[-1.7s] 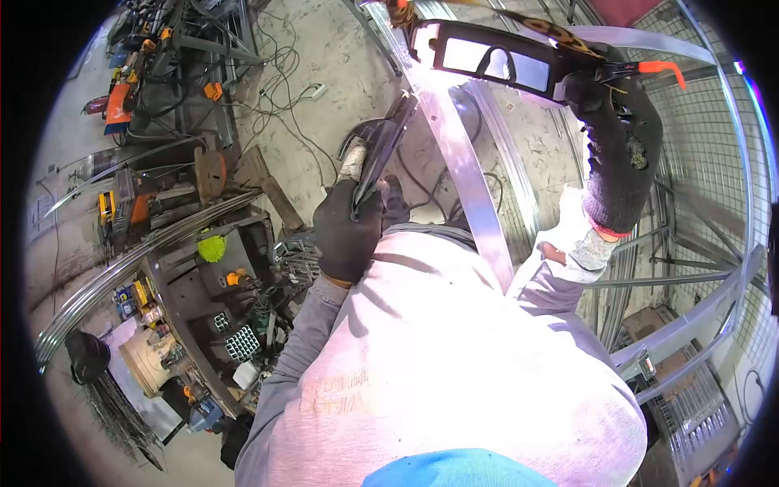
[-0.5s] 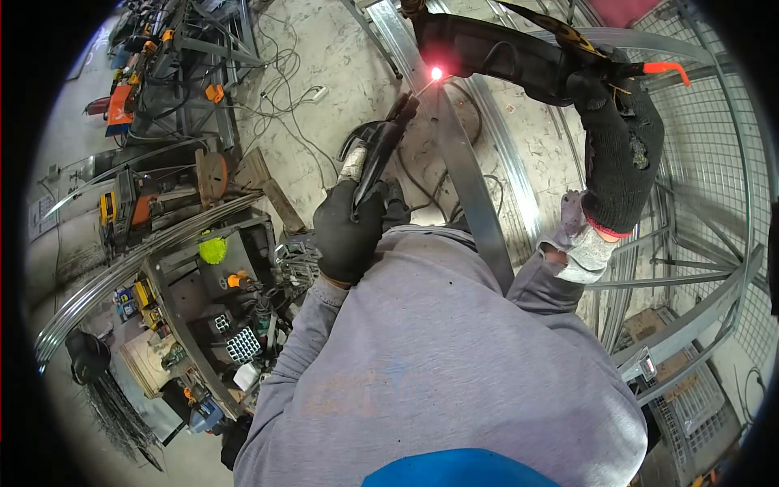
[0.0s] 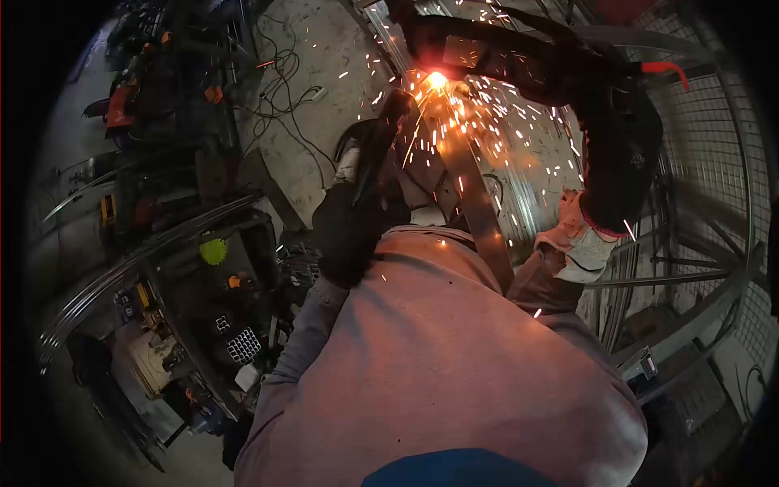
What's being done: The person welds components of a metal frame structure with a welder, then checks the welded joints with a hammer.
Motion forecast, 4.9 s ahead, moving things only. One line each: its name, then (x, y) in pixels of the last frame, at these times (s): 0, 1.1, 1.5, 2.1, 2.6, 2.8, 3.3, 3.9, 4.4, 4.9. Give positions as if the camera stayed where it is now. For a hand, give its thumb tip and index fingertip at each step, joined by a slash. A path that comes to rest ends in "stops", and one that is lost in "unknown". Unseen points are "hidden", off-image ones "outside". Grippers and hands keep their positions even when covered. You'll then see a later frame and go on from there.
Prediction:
black welding electrode holder: (372, 149) (373, 152) (372, 153) (376, 153) (373, 164) (376, 158) (278, 178) (315, 204) (293, 181) (280, 175)
black welding goggles with orange-tipped strap: (489, 55) (489, 54) (491, 56) (510, 44) (543, 51) (504, 55) (664, 58) (525, 205) (478, 176) (522, 202)
left hand: (378, 193)/(366, 197) (377, 191)/(367, 182) (380, 194)/(368, 189) (377, 188)/(367, 179) (383, 191)/(370, 190) (384, 191)/(368, 193) (294, 189)/(311, 187) (333, 201)/(337, 205) (296, 177)/(301, 179) (282, 168)/(285, 172)
right hand: (589, 94)/(578, 75) (581, 81)/(572, 77) (600, 89)/(586, 76) (604, 89)/(599, 63) (602, 95)/(600, 54) (597, 85)/(599, 44) (647, 103)/(665, 88) (510, 184)/(527, 167) (518, 178)/(516, 166) (533, 212)/(553, 194)

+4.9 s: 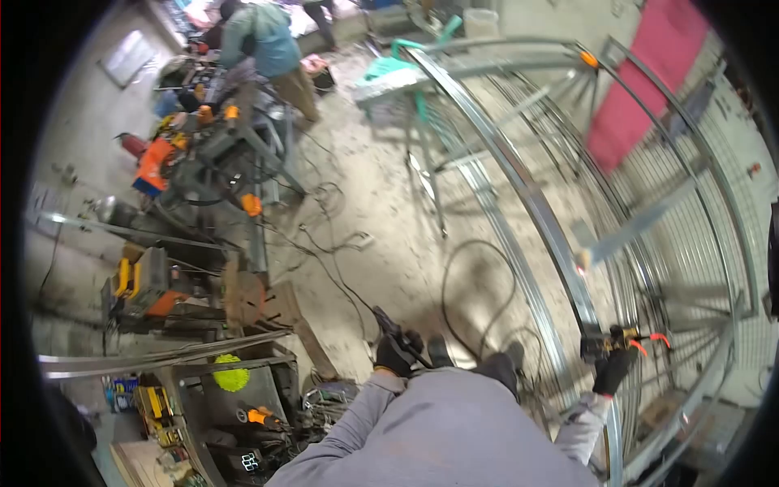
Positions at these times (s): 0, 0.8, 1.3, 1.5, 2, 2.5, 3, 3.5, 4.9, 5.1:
black welding electrode holder: (393, 332) (390, 325) (394, 323) stops
left hand: (396, 326)/(399, 331) (393, 322)/(397, 325) (395, 321)/(400, 324) (395, 320)/(401, 322) (399, 320)/(403, 326) (401, 318)/(405, 324) (401, 315)/(408, 318) (400, 318)/(404, 322) (399, 315)/(406, 318) (401, 318)/(404, 325)
right hand: (607, 352)/(623, 337) (627, 342)/(624, 332) stops

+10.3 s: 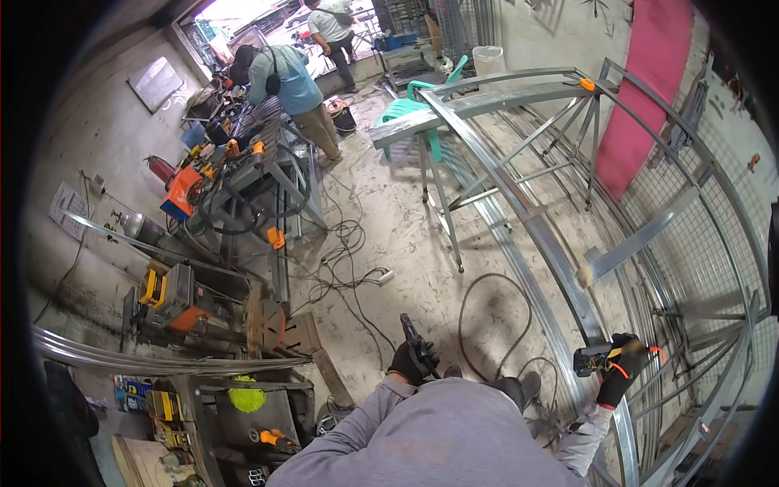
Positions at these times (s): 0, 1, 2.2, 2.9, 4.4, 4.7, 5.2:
black welding electrode holder: (413, 337) (413, 335) (320, 290) (396, 327) (396, 335) (379, 322) (378, 309)
black welding goggles with orange-tipped strap: (594, 359) (596, 358) (595, 358) (598, 349) (455, 347) (466, 348) (478, 342)
left hand: (418, 338)/(421, 345) (420, 335)/(423, 340) (320, 290)/(328, 284) (396, 322)/(401, 328) (403, 334)/(406, 342) (383, 331)/(391, 334) (388, 318)/(397, 325)
right hand: (634, 347)/(623, 338) (623, 346)/(622, 332) (604, 356)/(617, 348) (637, 340)/(625, 332) (476, 321)/(471, 320) (493, 337)/(488, 340) (502, 343)/(499, 341)

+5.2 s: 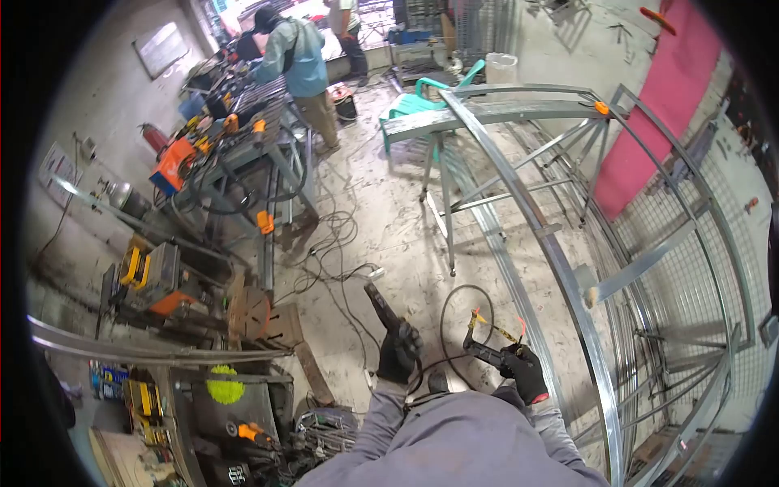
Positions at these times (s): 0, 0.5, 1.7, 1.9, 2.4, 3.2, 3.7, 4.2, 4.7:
black welding electrode holder: (386, 313) (396, 307) (408, 366) (400, 359) (402, 336) (423, 365) (416, 371) (451, 346) (485, 335)
black welding goggles with orange-tipped strap: (486, 353) (508, 361) (509, 357) (538, 358) (526, 364) (515, 353) (548, 354) (552, 356) (579, 337)
left hand: (397, 323)/(404, 330) (407, 324)/(411, 328) (413, 379)/(407, 378) (404, 374)/(400, 375) (404, 352)/(403, 350) (427, 370)/(419, 370) (437, 397)/(426, 397) (458, 369)/(447, 366) (486, 345)/(481, 337)
right hand: (509, 356)/(505, 353) (533, 364)/(529, 364) (528, 363)/(525, 362) (556, 365)/(553, 365) (557, 372)/(548, 372) (531, 352)/(527, 357) (558, 357)/(553, 359) (561, 358)/(559, 354) (579, 347)/(576, 347)

